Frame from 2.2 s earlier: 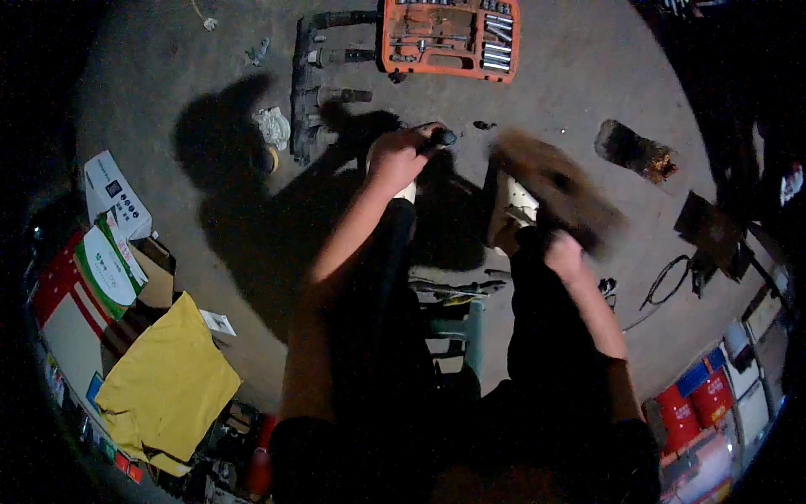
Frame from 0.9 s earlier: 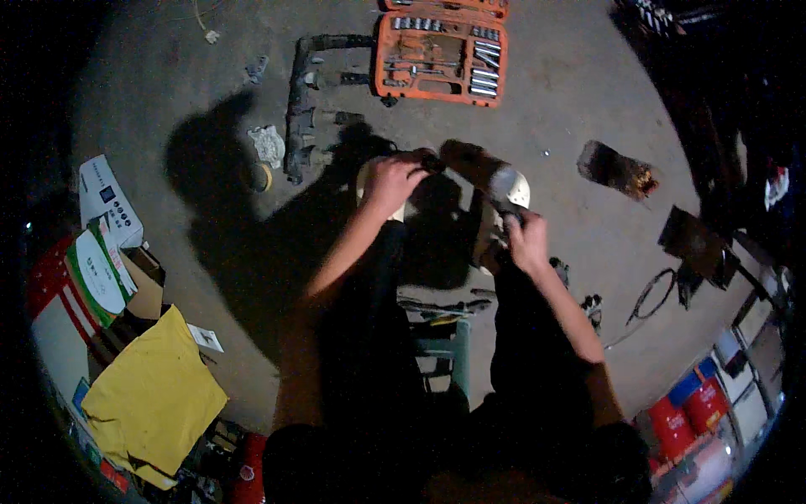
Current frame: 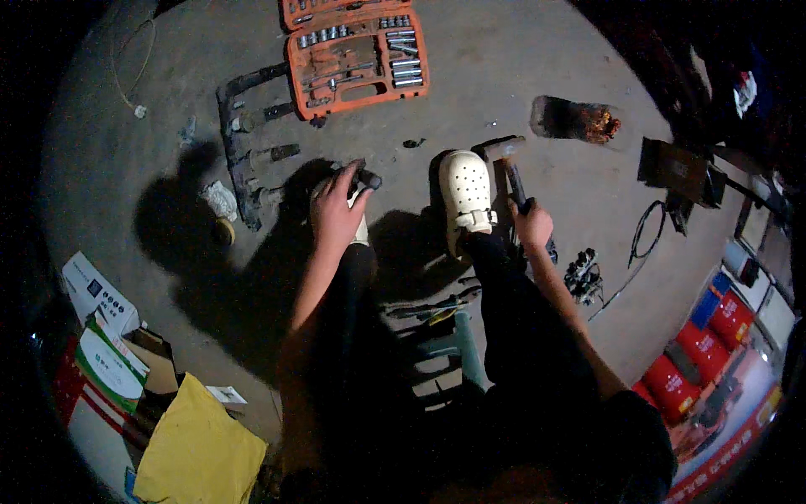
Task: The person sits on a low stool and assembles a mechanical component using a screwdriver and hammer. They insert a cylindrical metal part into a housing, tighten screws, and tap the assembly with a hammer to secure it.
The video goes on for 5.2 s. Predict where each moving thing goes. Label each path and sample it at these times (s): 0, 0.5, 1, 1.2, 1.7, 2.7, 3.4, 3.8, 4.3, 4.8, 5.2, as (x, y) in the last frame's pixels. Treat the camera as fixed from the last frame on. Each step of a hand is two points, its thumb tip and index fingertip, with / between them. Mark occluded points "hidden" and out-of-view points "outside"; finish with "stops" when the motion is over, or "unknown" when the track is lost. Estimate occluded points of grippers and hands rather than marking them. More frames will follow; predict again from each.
hammer with black-wrapped handle: (514, 178) (494, 181) (494, 181) (494, 181) (494, 181) (494, 181) (494, 181) (494, 181) (494, 181) (494, 181) (511, 183)
yellow and black screwdriver: (364, 179) (351, 182) (368, 179) (380, 185) (391, 198) (394, 204) (394, 192) (386, 195) (380, 201) (335, 185) (342, 195)
ignition coil with metal tube and black head: hidden (360, 174) (360, 174) (354, 185) (369, 210) (365, 201) (364, 202) (358, 209) (362, 186) stops
left hand: (368, 191)/(356, 165) (364, 192)/(340, 170) (356, 202)/(332, 178) (352, 195)/(354, 196) (364, 199)/(377, 212) (363, 193)/(370, 203) (363, 188)/(371, 198) (344, 203)/(359, 213) (385, 209)/(372, 183) (341, 191)/(325, 177) (346, 202)/(334, 185)
right hand: (511, 204)/(528, 211) (429, 150)/(436, 159) (374, 202)/(384, 199) (382, 204)/(388, 196) (393, 213)/(389, 199) (398, 222)/(406, 210) (402, 209)/(394, 198) (385, 203)/(392, 193) (397, 186)/(399, 189) (521, 213)/(525, 209) (504, 214)/(518, 206)

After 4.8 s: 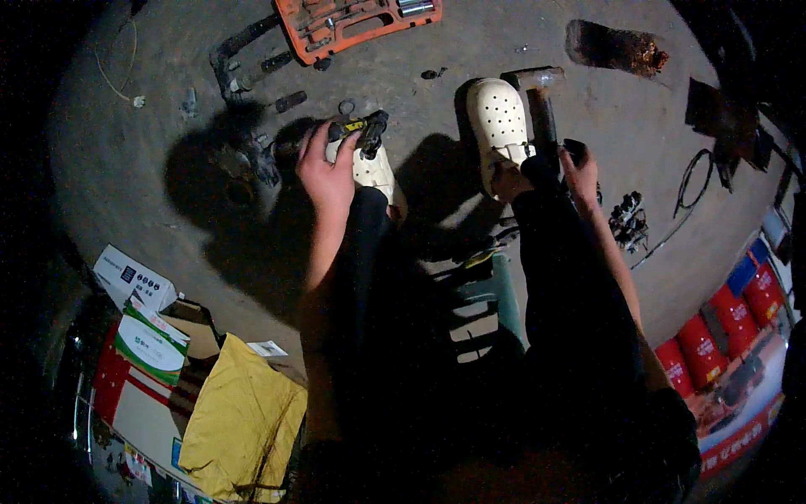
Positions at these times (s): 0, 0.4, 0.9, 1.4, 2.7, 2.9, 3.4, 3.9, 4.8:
hammer with black-wrapped handle: (544, 118) (547, 115) (556, 105) (536, 98) (448, 175) (489, 241) (452, 186) (446, 186) (470, 255)
yellow and black screwdriver: (345, 129) (354, 138) (377, 134) (384, 133) (366, 139) (381, 157) (369, 148) (363, 151) (381, 153)
left hand: (352, 134)/(333, 122) (359, 145)/(343, 129) (386, 138)/(376, 116) (390, 141)/(379, 117) (381, 149)/(376, 134) (385, 160)/(384, 135) (379, 151)/(378, 132) (383, 154)/(381, 133) (379, 160)/(375, 138)
right hand: (561, 149)/(566, 144) (543, 149)/(558, 140) (549, 139)/(556, 150) (543, 127)/(558, 149) (481, 197)/(502, 173) (500, 230)/(504, 189) (486, 204)/(501, 172) (489, 206)/(498, 165) (496, 239)/(495, 182)

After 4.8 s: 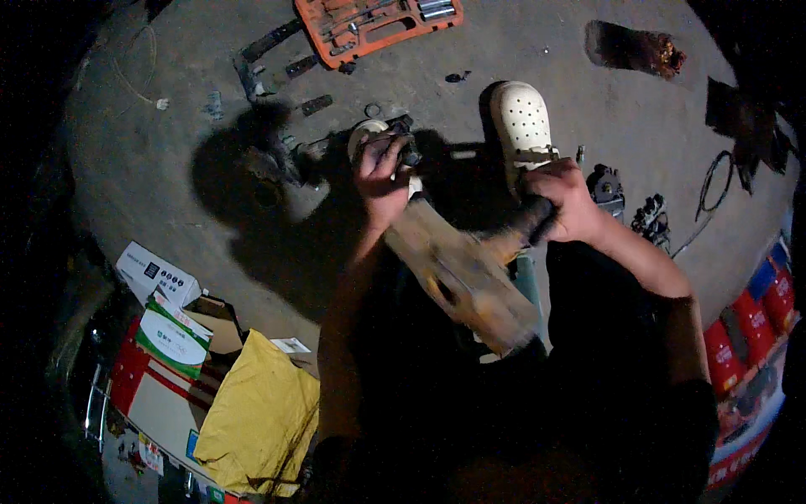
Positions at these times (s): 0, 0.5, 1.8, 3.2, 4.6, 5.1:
hammer with black-wrapped handle: (494, 255) (483, 210) (464, 180) (556, 119) (539, 78) (539, 78)
yellow and black screwdriver: (407, 155) (393, 153) (382, 153) (381, 171) (419, 115) (451, 87)
ignition coil with metal tube and black head: (399, 129) (399, 129) (399, 129) (382, 136) (494, 93) (492, 96)
left hand: (405, 162)/(402, 140) (403, 162)/(403, 138) (407, 159)/(399, 137) (374, 178)/(363, 181) (424, 128)/(412, 114) (432, 125)/(412, 107)
right hand: (520, 240)/(518, 184) (508, 202)/(519, 171) (506, 193)/(522, 162) (560, 147)/(572, 152) (518, 75)/(512, 88) (515, 81)/(507, 84)

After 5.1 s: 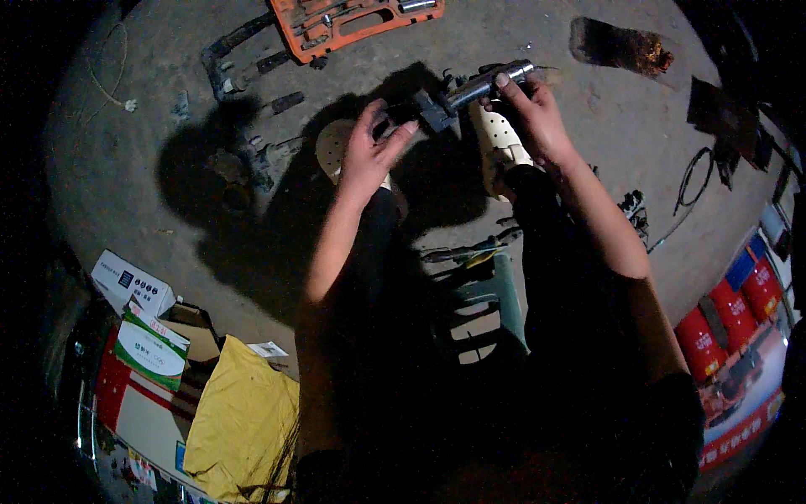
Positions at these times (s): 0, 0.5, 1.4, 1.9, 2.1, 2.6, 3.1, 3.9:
ignition coil with metal tube and black head: (471, 92) (451, 102) (445, 112) (432, 120) (432, 120) (433, 128) (443, 147) (456, 168)
left hand: (408, 123)/(386, 103) (418, 136)/(399, 102) (411, 141)/(376, 103) (405, 135)/(371, 99) (409, 138)/(369, 100) (416, 152)/(377, 116) (438, 167)/(407, 109) (434, 167)/(425, 110)
right hand: (499, 77)/(489, 80) (482, 105)/(483, 83) (484, 115)/(479, 95) (481, 129)/(470, 95) (480, 132)/(466, 94) (482, 145)/(479, 101) (466, 175)/(465, 141) (428, 179)/(442, 185)

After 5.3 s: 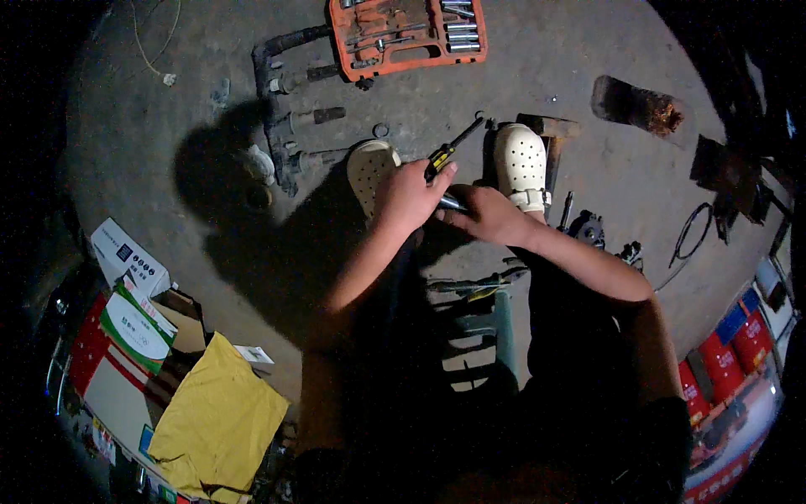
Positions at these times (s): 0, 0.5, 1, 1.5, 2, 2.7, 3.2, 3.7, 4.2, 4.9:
ignition coil with metal tube and black head: (451, 203) (454, 210) (464, 175) (457, 151) (456, 151) (431, 140) (443, 142) (455, 155) (459, 152) (483, 150)
left hand: (456, 167)/(432, 182) (463, 179)/(440, 182) (436, 141)/(434, 130) (462, 162)/(451, 145) (463, 167)/(453, 144) (448, 160)/(429, 134) (466, 179)/(438, 131) (468, 204)/(439, 139) (460, 197)/(442, 143) (461, 195)/(464, 146)
right hand: (443, 220)/(459, 211) (447, 222)/(462, 212) (476, 165)/(452, 179) (469, 177)/(460, 167) (476, 184)/(469, 162) (477, 197)/(460, 171) (470, 203)/(470, 175) (476, 222)/(472, 183) (465, 226)/(465, 189) (474, 189)/(474, 180)

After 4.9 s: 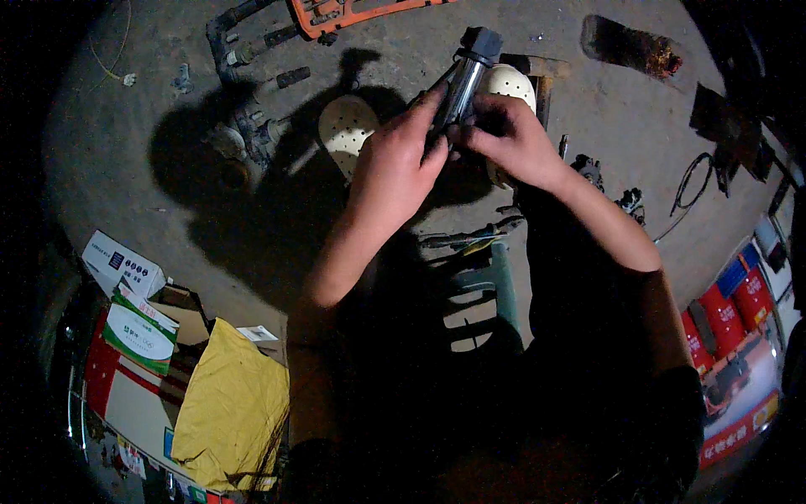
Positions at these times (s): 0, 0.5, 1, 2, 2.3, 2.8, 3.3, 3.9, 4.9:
ignition coil with metal tube and black head: (462, 91) (466, 79) (473, 88) (495, 71) (492, 71) (484, 75) (485, 77) (523, 75) hidden
left hand: (441, 142)/(440, 88) (434, 122)/(438, 82) (435, 122)/(434, 96) (434, 117)/(448, 88) (441, 109)/(438, 88) (440, 105)/(428, 86) (437, 111)/(424, 94) (465, 147)/(422, 118) unknown
right hand: (455, 135)/(454, 125) (453, 132)/(451, 113) (476, 92)/(466, 100) (488, 85)/(481, 84) (482, 85)/(477, 87) (474, 86)/(471, 90) (473, 92)/(473, 95) (502, 99)/(510, 101) unknown

